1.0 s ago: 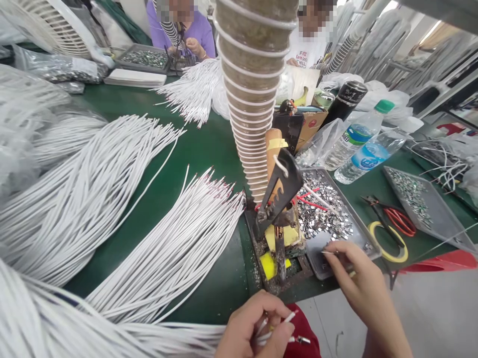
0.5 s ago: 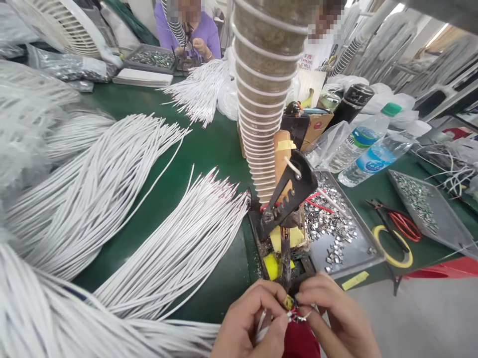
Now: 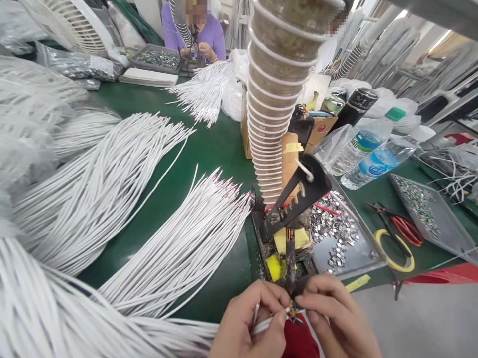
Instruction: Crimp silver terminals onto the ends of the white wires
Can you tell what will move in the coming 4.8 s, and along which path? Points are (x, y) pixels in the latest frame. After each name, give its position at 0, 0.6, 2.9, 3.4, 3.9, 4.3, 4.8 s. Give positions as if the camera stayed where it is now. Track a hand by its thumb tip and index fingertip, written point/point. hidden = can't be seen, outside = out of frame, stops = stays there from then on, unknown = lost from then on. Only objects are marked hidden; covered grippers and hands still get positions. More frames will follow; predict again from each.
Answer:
bunch of white wires: (264, 321) (259, 310) hidden (264, 323) (261, 310) (261, 306) (264, 313)
silver terminal: (297, 307) (293, 298) hidden (316, 345) (312, 326) (313, 321) (317, 337)
silver terminal: hidden hidden (321, 242) (294, 305) (296, 297) (296, 291) (296, 300)
right hand: (309, 305)/(299, 307) (305, 298)/(303, 305) (327, 247)/(320, 246) (300, 309)/(296, 310) (307, 301)/(303, 304) (306, 298)/(302, 303) (308, 303)/(301, 313)

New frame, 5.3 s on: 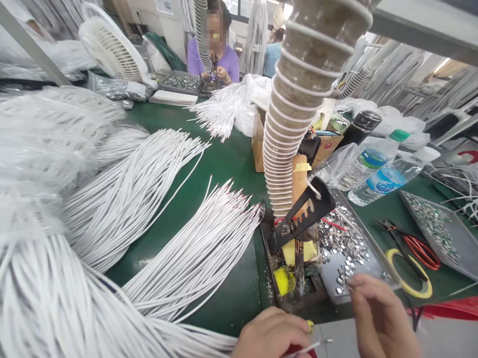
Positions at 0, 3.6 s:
bunch of white wires: (299, 351) (270, 327)
left hand: (301, 340)/(306, 343) (299, 316)/(292, 331)
right hand: (354, 296)/(352, 296) (319, 322)/(314, 324)

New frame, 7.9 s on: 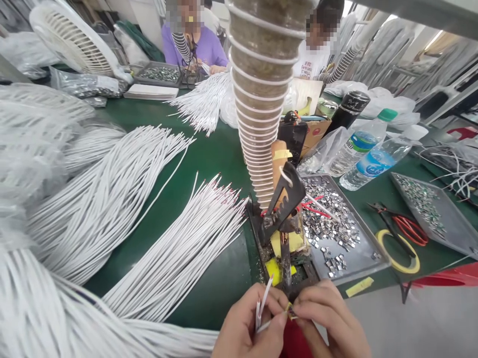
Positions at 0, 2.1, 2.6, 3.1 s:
bunch of white wires: (261, 320) (300, 349) hidden hidden
right hand: (300, 314)/(296, 316) (311, 347)/(308, 346) (320, 266)/(313, 262) (323, 259)/(319, 262)

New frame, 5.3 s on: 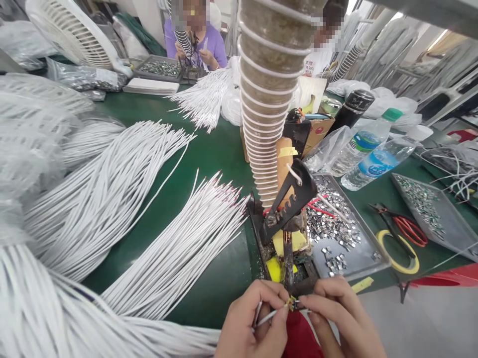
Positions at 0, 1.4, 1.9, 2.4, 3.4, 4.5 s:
bunch of white wires: hidden (279, 332) hidden hidden (261, 312) (270, 320)
silver terminal: hidden hidden hidden (318, 245) (296, 295) (302, 308)
right hand: (311, 305)/(303, 304) (301, 317)/(299, 326) (323, 290)/(314, 289) (322, 245)/(321, 248) (308, 304)/(302, 308) (309, 311)/(309, 316)

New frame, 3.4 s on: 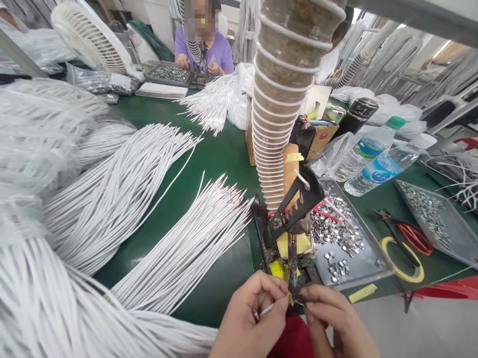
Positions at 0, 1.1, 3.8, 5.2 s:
bunch of white wires: (264, 312) (273, 321) hidden (267, 310)
silver terminal: (299, 297) (305, 310) hidden hidden
silver terminal: hidden hidden (317, 285) (296, 300)
left hand: (294, 296)/(280, 309) (291, 315)/(288, 326) unknown
right hand: (311, 307)/(305, 311) (312, 314)/(312, 318) (323, 279)/(319, 283) (304, 304)/(299, 313)

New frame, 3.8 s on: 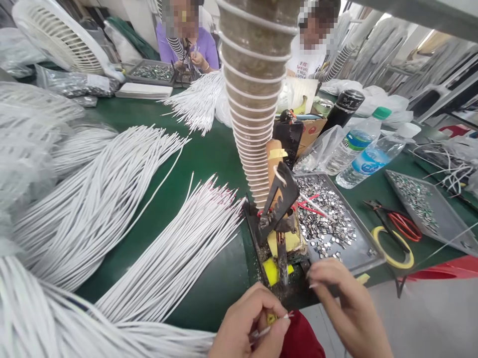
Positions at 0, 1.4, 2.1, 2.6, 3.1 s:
yellow sponge: (272, 270) (272, 270) (272, 270) (288, 301) (287, 302)
silver terminal: (310, 281) (290, 299) hidden hidden hidden
right hand: (316, 275)/(313, 279) (298, 302)/(293, 311) (302, 267)/(295, 255) (326, 300)/(317, 297) (305, 299)/(299, 294)

